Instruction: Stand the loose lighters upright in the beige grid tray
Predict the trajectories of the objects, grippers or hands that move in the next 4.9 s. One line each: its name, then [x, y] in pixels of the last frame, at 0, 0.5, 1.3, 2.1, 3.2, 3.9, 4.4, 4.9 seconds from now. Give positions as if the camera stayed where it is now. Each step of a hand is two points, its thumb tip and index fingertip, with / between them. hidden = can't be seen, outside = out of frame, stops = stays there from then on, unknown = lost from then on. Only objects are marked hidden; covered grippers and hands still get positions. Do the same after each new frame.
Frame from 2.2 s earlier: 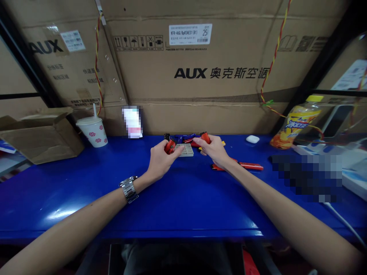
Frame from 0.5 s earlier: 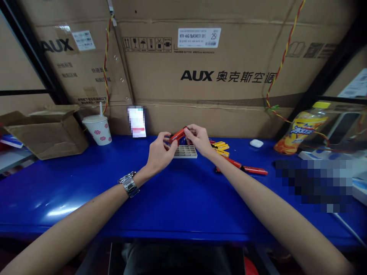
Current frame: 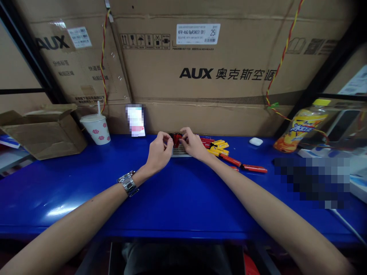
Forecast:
orange lighter: [234, 169] [234, 169] [227, 166] [174, 142] [167, 140] [170, 142] [184, 133] [178, 143]
orange lighter: [231, 160] [231, 160] [233, 142] [210, 135] [179, 137] [178, 137] hidden hidden
left hand: [171, 140]/[171, 140] [178, 147]/[178, 148] [218, 169]/[213, 165] [187, 139]/[177, 142] [174, 141]/[165, 133] [176, 145]/[169, 136] [173, 143]/[168, 133] [170, 143]/[168, 136]
right hand: [181, 140]/[178, 134] [197, 139]/[194, 141] [220, 152]/[222, 150] [205, 128]/[207, 145] [180, 137]/[181, 142] [177, 135]/[178, 137] [190, 126]/[190, 133] [184, 137]/[182, 131]

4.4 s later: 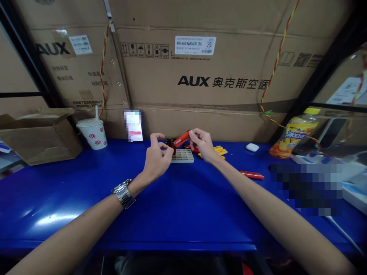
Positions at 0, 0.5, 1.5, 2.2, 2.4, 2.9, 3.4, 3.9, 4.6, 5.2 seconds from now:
orange lighter: [182, 140] [175, 149] [174, 149] [174, 149] [174, 149] hidden hidden hidden hidden hidden
orange lighter: [252, 176] [252, 176] [233, 173] [195, 144] [189, 147] [183, 156] [181, 156] [183, 151] [173, 153] [176, 153]
orange lighter: hidden hidden [186, 177] [186, 166] [187, 161] [174, 147] [175, 147] [173, 146] [168, 143] [164, 147]
left hand: [170, 149]/[165, 139] [168, 149]/[166, 142] [189, 182]/[192, 177] [185, 167]/[183, 173] [185, 161]/[183, 168] [173, 145]/[174, 151] [173, 145]/[174, 152] [172, 144]/[172, 151] [166, 136]/[169, 146] [173, 145]/[165, 153]
right hand: [188, 133]/[188, 139] [181, 143]/[179, 137] [238, 177]/[233, 175] [187, 145]/[197, 149] [188, 139]/[189, 148] [183, 146]/[186, 147] [180, 158]/[178, 155] [179, 151]/[177, 147] [177, 150]/[177, 141] [177, 152]/[176, 143]

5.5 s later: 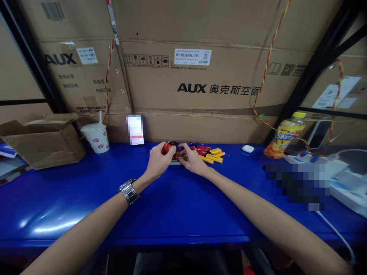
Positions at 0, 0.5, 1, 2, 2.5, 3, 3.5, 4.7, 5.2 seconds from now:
orange lighter: [166, 149] [175, 151] [178, 155] [176, 155] [176, 155] hidden hidden hidden hidden
yellow lighter: hidden hidden hidden [208, 160] [208, 160] [204, 164] [191, 169] [180, 163] [176, 157]
yellow lighter: hidden hidden hidden [216, 159] [216, 159] [210, 160] [199, 166] [209, 147] [208, 148]
left hand: [174, 146]/[167, 154] [175, 156]/[175, 155] [168, 148]/[169, 145] [167, 153]/[174, 146] [171, 155]/[177, 150] [176, 158]/[181, 156] [189, 176]/[187, 171] [184, 148]/[181, 158] [187, 158]/[178, 161]
right hand: [179, 157]/[176, 147] [183, 149]/[181, 149] [183, 152]/[183, 152] [185, 159]/[178, 154] [201, 151]/[203, 143] [209, 169]/[208, 159] [196, 174]/[200, 168] [200, 141]/[210, 154] [198, 149]/[207, 154]

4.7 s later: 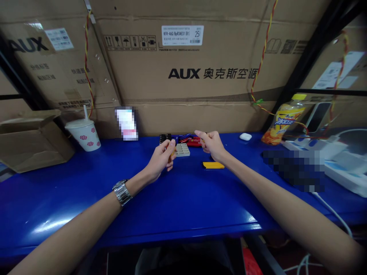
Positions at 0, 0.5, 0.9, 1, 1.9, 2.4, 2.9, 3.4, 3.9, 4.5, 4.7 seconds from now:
yellow lighter: [173, 156] [168, 149] [169, 149] [166, 147] [165, 147] [171, 144] [175, 141] [174, 141] [174, 141] hidden hidden
yellow lighter: [205, 137] [203, 138] [201, 140] [199, 137] [174, 140] [173, 135] hidden hidden hidden hidden hidden
yellow lighter: [213, 165] [213, 165] [213, 165] [213, 165] [213, 165] [213, 165] [213, 165] [213, 165] [215, 165] [179, 156] [176, 152]
yellow lighter: hidden hidden hidden hidden [224, 154] [224, 154] [224, 154] [224, 154] [216, 155] [197, 150] [195, 136]
left hand: [177, 139]/[175, 150] [181, 150]/[171, 154] [181, 150]/[171, 154] [181, 151]/[172, 151] [174, 151]/[168, 151] [175, 152]/[171, 148] [170, 151]/[169, 146] [183, 161]/[185, 158] [211, 169]/[204, 165] [183, 142]/[179, 146] [179, 139]/[176, 145]
right hand: [195, 131]/[205, 144] [193, 139]/[202, 144] [188, 141]/[198, 146] [190, 135]/[194, 144] [174, 137]/[174, 137] [175, 140]/[183, 145] [175, 138]/[177, 139] [184, 139]/[179, 134] [221, 158]/[213, 154] [196, 153]/[197, 151] [191, 139]/[194, 134]

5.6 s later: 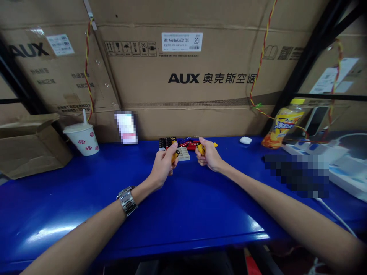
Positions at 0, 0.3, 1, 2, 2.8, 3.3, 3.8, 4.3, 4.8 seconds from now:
yellow lighter: [174, 157] [173, 158] [167, 148] [173, 146] [176, 151] stops
yellow lighter: [201, 150] [202, 149] [191, 149] hidden hidden hidden hidden hidden hidden
yellow lighter: [214, 144] [214, 144] [214, 144] [214, 144] [213, 146] [212, 147] [209, 130] [213, 132] [196, 137]
left hand: [177, 142]/[174, 164] [172, 147]/[174, 164] [166, 137]/[169, 150] [175, 148]/[173, 144] [168, 146]/[169, 145] [170, 149]/[172, 148] [171, 149]/[173, 149] stops
right hand: [199, 137]/[200, 154] [201, 139]/[200, 154] [187, 142]/[186, 145] [178, 136]/[179, 143] [197, 141]/[190, 140] [214, 151]/[209, 146] [203, 128]/[206, 132] [204, 131]/[211, 136] [196, 132]/[193, 139]

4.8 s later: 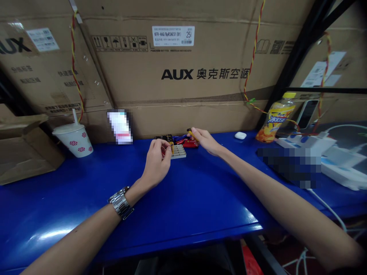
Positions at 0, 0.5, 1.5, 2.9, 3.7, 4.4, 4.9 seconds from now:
yellow lighter: [191, 134] [174, 147] hidden hidden hidden hidden hidden
red lighter: hidden hidden hidden [198, 151] [177, 153] [168, 146] [168, 152]
red lighter: hidden hidden hidden hidden [199, 177] [189, 157] [191, 154]
left hand: [168, 148]/[169, 147] [168, 148]/[169, 147] [172, 153]/[172, 147] [184, 163]/[186, 161] [179, 154]/[177, 152] [171, 149]/[170, 145] [176, 145]/[171, 158]
right hand: [191, 129]/[188, 136] [175, 145]/[175, 144] [193, 143]/[187, 140] [201, 146]/[193, 145] [181, 147]/[184, 144] [184, 159]/[186, 154] [186, 156]/[186, 148]

